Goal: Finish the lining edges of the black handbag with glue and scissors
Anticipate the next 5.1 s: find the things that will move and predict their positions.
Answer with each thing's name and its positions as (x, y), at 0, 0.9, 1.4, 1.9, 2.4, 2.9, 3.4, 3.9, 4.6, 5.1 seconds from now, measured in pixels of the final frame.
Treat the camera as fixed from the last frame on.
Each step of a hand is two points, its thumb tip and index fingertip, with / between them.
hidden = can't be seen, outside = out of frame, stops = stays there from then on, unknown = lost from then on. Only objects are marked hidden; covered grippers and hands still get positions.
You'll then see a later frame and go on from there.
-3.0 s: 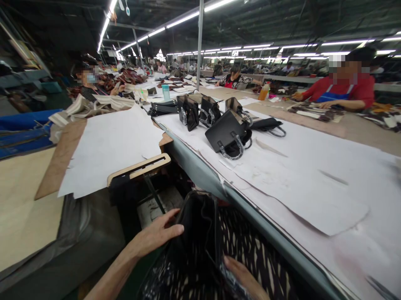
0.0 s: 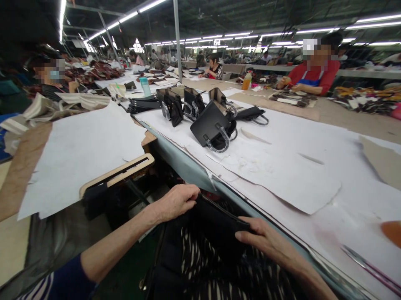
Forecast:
black handbag with fabric lining: (204, 235) (204, 233) (200, 231) (207, 226) (208, 236) (204, 233) (200, 233) stops
left hand: (192, 202)/(192, 205) (196, 195)/(202, 198) (193, 196)/(199, 201) (194, 195)/(201, 199) (196, 207)/(201, 209) (197, 205)/(201, 208) (197, 203)/(201, 208) (197, 208)/(204, 202) (200, 207)/(205, 199) (204, 203)/(202, 206)
right hand: (239, 235)/(238, 241) (238, 223)/(234, 225) (230, 216)/(224, 206) (238, 210)/(233, 215) (235, 214)/(225, 207) (233, 205)/(226, 207) (217, 212)/(216, 198) (217, 205)/(219, 208) (217, 205)/(221, 212) (212, 204)/(214, 210)

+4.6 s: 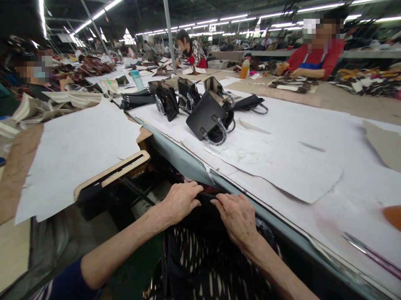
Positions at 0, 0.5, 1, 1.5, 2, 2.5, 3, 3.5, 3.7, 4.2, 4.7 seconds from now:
left hand: (198, 202)/(202, 194) (201, 198)/(199, 201) (200, 197)/(204, 200) (192, 197)/(199, 198) (188, 199)/(197, 198) (188, 199)/(197, 199) (189, 198)/(198, 199) (189, 199)/(198, 200) (188, 199)/(198, 199) (190, 199)/(199, 200) (192, 198)/(200, 199)
right hand: (215, 200)/(219, 207) (210, 199)/(212, 205) (208, 199)/(214, 207) (211, 200)/(208, 191) (214, 203)/(204, 197) (218, 207)/(207, 200) (212, 203)/(207, 202) (212, 202)/(206, 199) (211, 202)/(205, 203) (211, 201)/(206, 204) (211, 205)/(209, 200)

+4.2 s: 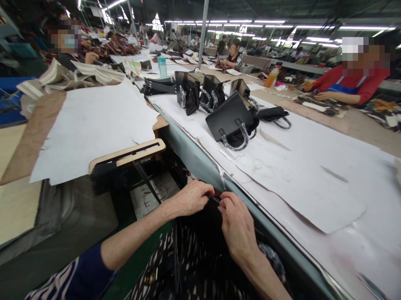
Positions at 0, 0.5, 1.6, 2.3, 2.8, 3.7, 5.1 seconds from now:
black handbag with fabric lining: (204, 233) (204, 236) (206, 253) (207, 246) (207, 242) (204, 239) (198, 232)
left hand: (205, 199)/(213, 202) (207, 199)/(214, 202) (175, 224)/(195, 220) (202, 214)/(203, 220) (208, 210)/(205, 218) (206, 213)/(205, 218) (182, 203)/(182, 209)
right hand: (225, 206)/(219, 208) (223, 210)/(221, 204) (250, 244)/(254, 258) (231, 219)/(224, 205) (224, 212)/(225, 216) (212, 208)/(216, 214) (207, 199)/(210, 206)

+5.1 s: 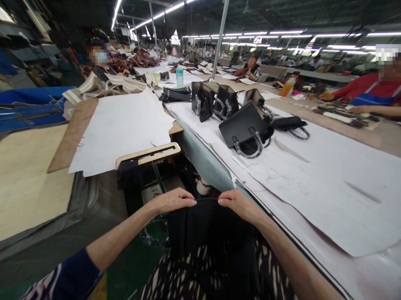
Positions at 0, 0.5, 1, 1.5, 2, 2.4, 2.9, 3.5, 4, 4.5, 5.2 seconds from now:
black handbag with fabric lining: (210, 233) (211, 237) (210, 244) (211, 253) (212, 254) (212, 256) (215, 256) (215, 255) (216, 249) (226, 246) (222, 256)
left hand: (196, 203)/(195, 210) (200, 210)/(200, 215) (195, 218)/(199, 224) (217, 221)/(206, 227) (217, 226)/(209, 231) (218, 229)/(210, 230) (217, 229)/(215, 237) (210, 226)/(216, 233) (207, 221)/(211, 226) (206, 226)/(217, 230) (212, 233)/(217, 239)
right hand: (219, 202)/(222, 209) (224, 212)/(227, 218) (223, 218)/(229, 226) (226, 227)/(235, 234) (228, 223)/(245, 228) (227, 226)/(243, 230) (236, 230)/(234, 235) (225, 252)/(214, 249) (224, 259)/(213, 253) (250, 217)/(240, 216) (228, 248)/(215, 239)

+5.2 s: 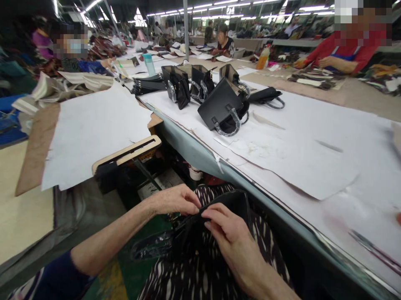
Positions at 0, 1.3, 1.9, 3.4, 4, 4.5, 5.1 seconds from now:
black handbag with fabric lining: (207, 229) (212, 230) (209, 227) (201, 220) (199, 222) (200, 225) (197, 230)
left hand: (196, 212)/(203, 216) (192, 210)/(194, 219) (192, 209)/(199, 217) (188, 204)/(191, 210) (189, 209)/(190, 209) (191, 210)/(190, 217) (189, 212)/(192, 215)
right hand: (211, 221)/(199, 216) (204, 232)/(195, 231) (227, 204)/(220, 205) (212, 192)/(215, 198) (212, 192)/(215, 200) (207, 198)/(205, 200) (198, 205)/(197, 209)

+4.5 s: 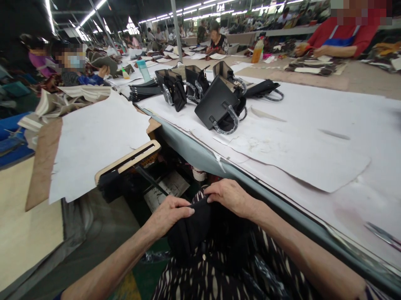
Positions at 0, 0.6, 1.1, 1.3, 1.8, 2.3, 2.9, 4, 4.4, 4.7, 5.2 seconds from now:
black handbag with fabric lining: (204, 228) (201, 234) (200, 238) (199, 239) (203, 236) (211, 223) (213, 223) (221, 230) (223, 229) stops
right hand: (210, 200)/(207, 202) (200, 208)/(200, 212) (201, 207)/(206, 215) (201, 207)/(205, 215) (198, 208)/(199, 213) (236, 203)/(240, 178) (253, 216)/(228, 195) (237, 214)/(226, 207) (233, 203)/(226, 200) (231, 202)/(222, 196) (226, 198)/(219, 197)

